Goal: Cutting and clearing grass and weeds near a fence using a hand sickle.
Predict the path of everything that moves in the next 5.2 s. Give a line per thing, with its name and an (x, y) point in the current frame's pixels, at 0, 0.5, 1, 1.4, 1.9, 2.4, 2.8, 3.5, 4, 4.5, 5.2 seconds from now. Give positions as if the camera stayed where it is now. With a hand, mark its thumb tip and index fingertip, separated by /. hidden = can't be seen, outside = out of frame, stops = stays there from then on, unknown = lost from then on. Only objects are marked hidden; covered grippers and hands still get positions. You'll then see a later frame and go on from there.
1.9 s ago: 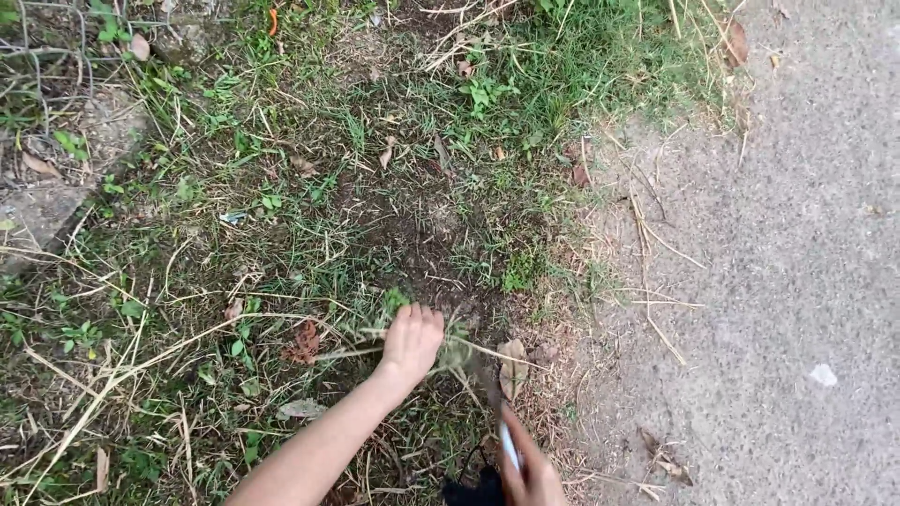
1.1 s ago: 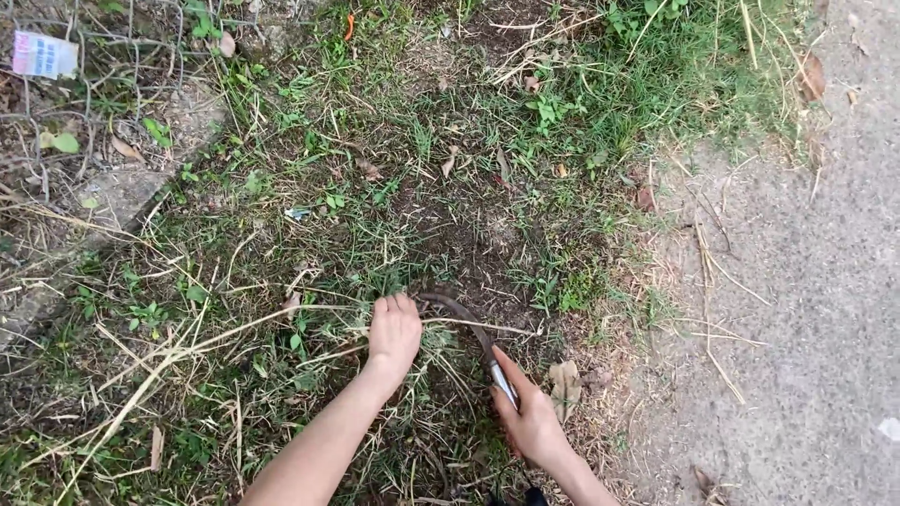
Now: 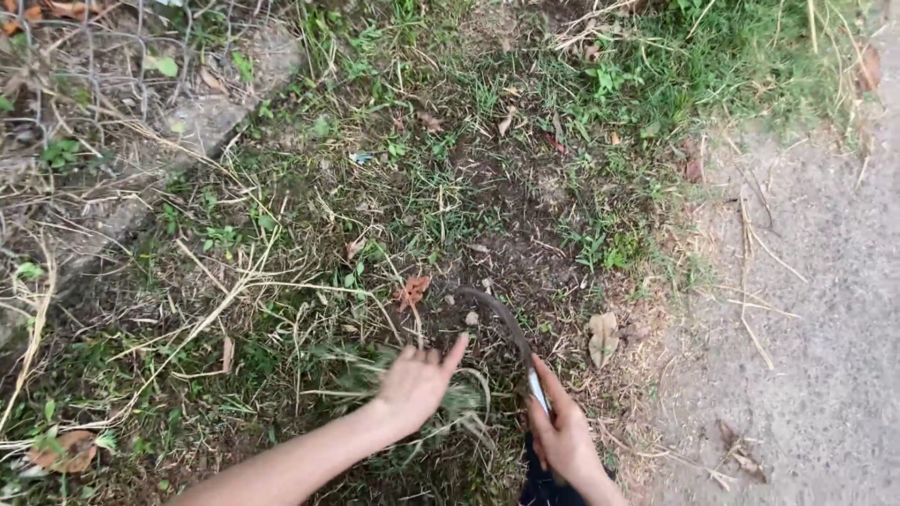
curved hand sickle with silver handle: (525, 354) (522, 384) (586, 391) (540, 427) (481, 497) (466, 384) (457, 400) (426, 343) (384, 321) (443, 409) (430, 450)
bunch of cut grass and dry stalks: (408, 396) (434, 371) (291, 279) (386, 404) (327, 380) (353, 407) (350, 386) (315, 390) (322, 354) (314, 501) (326, 449)
left hand: (416, 375)/(458, 330) (440, 342)/(440, 335) (291, 261)/(295, 259) (415, 410)/(435, 382) (331, 343)/(325, 348) (378, 382)/(393, 368) (377, 374)/(372, 365) (321, 371)/(359, 320) (309, 339)/(315, 343) outside (324, 436)/(326, 434)
right hand: (527, 407)/(532, 360) (538, 434)/(536, 388) (597, 460)/(612, 417) (552, 491)/(556, 441) outside/(497, 487) (476, 432)/(474, 388) (472, 452)/(467, 408) (435, 396)/(436, 348) (410, 363)/(400, 322) (466, 463)/(460, 420) (460, 488)/(453, 444)

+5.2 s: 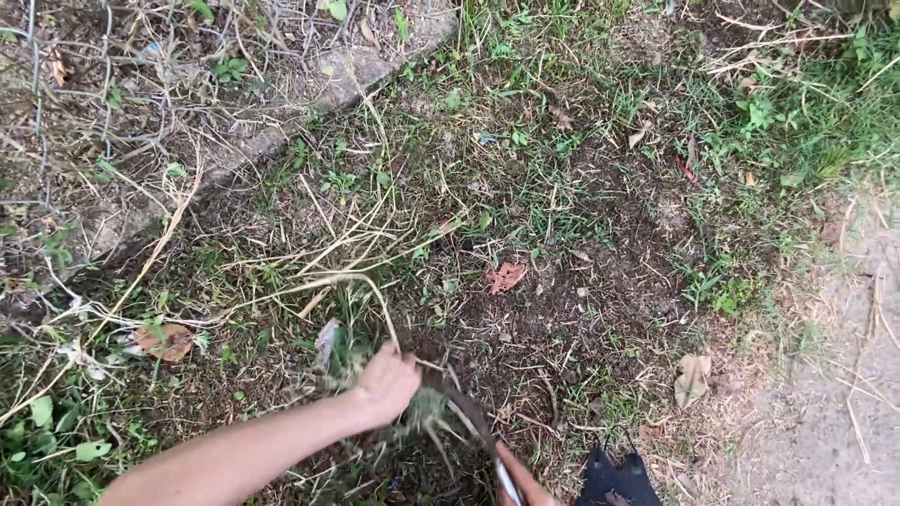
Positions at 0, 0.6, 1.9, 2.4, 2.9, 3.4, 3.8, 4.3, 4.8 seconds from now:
curved hand sickle with silver handle: (481, 433) (532, 323) (457, 406) (416, 342) (423, 352) (488, 357) (408, 336) (420, 407) (444, 328)
bunch of cut grass and dry stalks: (387, 401) outside hidden hidden hidden hidden hidden hidden hidden
bunch of cut grass and dry stalks: hidden hidden (349, 361) (333, 316) (347, 311) (293, 441) (332, 325) (338, 349) (377, 296)
left hand: (388, 388)/(388, 387) (66, 227)/(37, 217) (352, 400)/(355, 391) (349, 309)/(371, 269) (358, 302)/(360, 289) (277, 476)/(284, 461) (341, 307)/(348, 287) (346, 349)/(358, 327) (390, 280)/(392, 264)
right hand: (503, 478)/(505, 434) (544, 402)/(550, 335) (478, 438)/(492, 408) (419, 392)/(432, 348) (426, 404)/(434, 358) (477, 417)/(497, 382) (417, 389)/(423, 344) (428, 440)/(434, 404) (449, 363)/(458, 323)

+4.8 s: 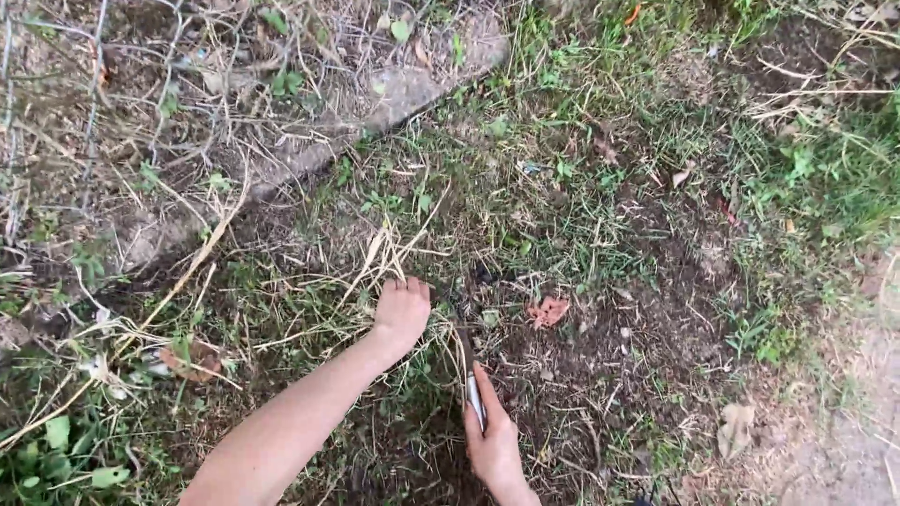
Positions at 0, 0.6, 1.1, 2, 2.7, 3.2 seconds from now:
curved hand sickle with silver handle: (467, 363) (485, 419) (486, 340) (393, 328) (388, 420) (321, 271)
bunch of cut grass and dry stalks: (394, 323) (391, 395) (409, 307) (268, 345) (280, 364) (197, 288)
left hand: (408, 308)/(410, 291) (400, 387)/(418, 374) (430, 293)/(434, 281) (274, 333)/(275, 306) (308, 379)/(300, 358) (247, 272)/(256, 230)
right hand: (470, 399)/(482, 358) (493, 478)/(502, 440) (486, 385)/(501, 346) (395, 391)/(405, 345) (392, 453)/(394, 419) (325, 321)/(336, 277)

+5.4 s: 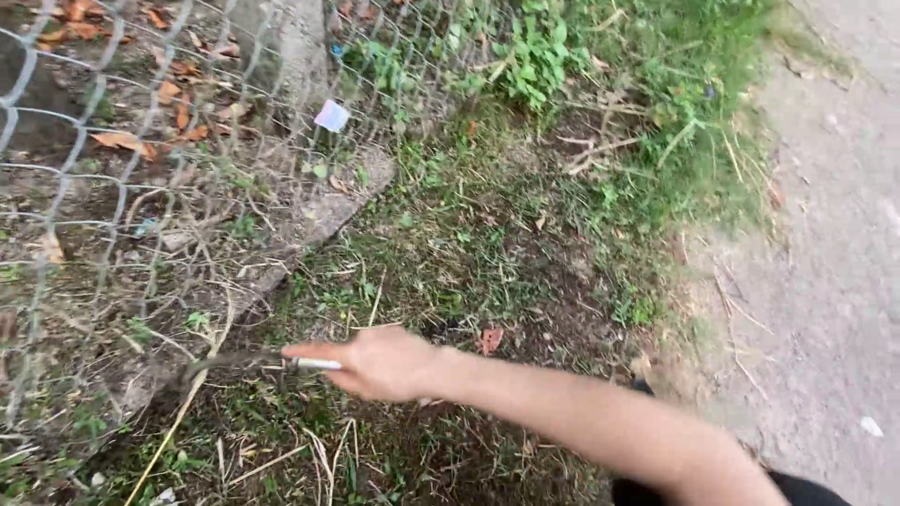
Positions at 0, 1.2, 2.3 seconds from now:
curved hand sickle with silver handle: (274, 363) (658, 326) (667, 376)
left hand: (87, 499)/(82, 467) (571, 346)/(574, 344) (592, 358)/(597, 344)
right hand: (333, 381)/(285, 347) (672, 358)/(666, 337) (674, 413)/(675, 396)

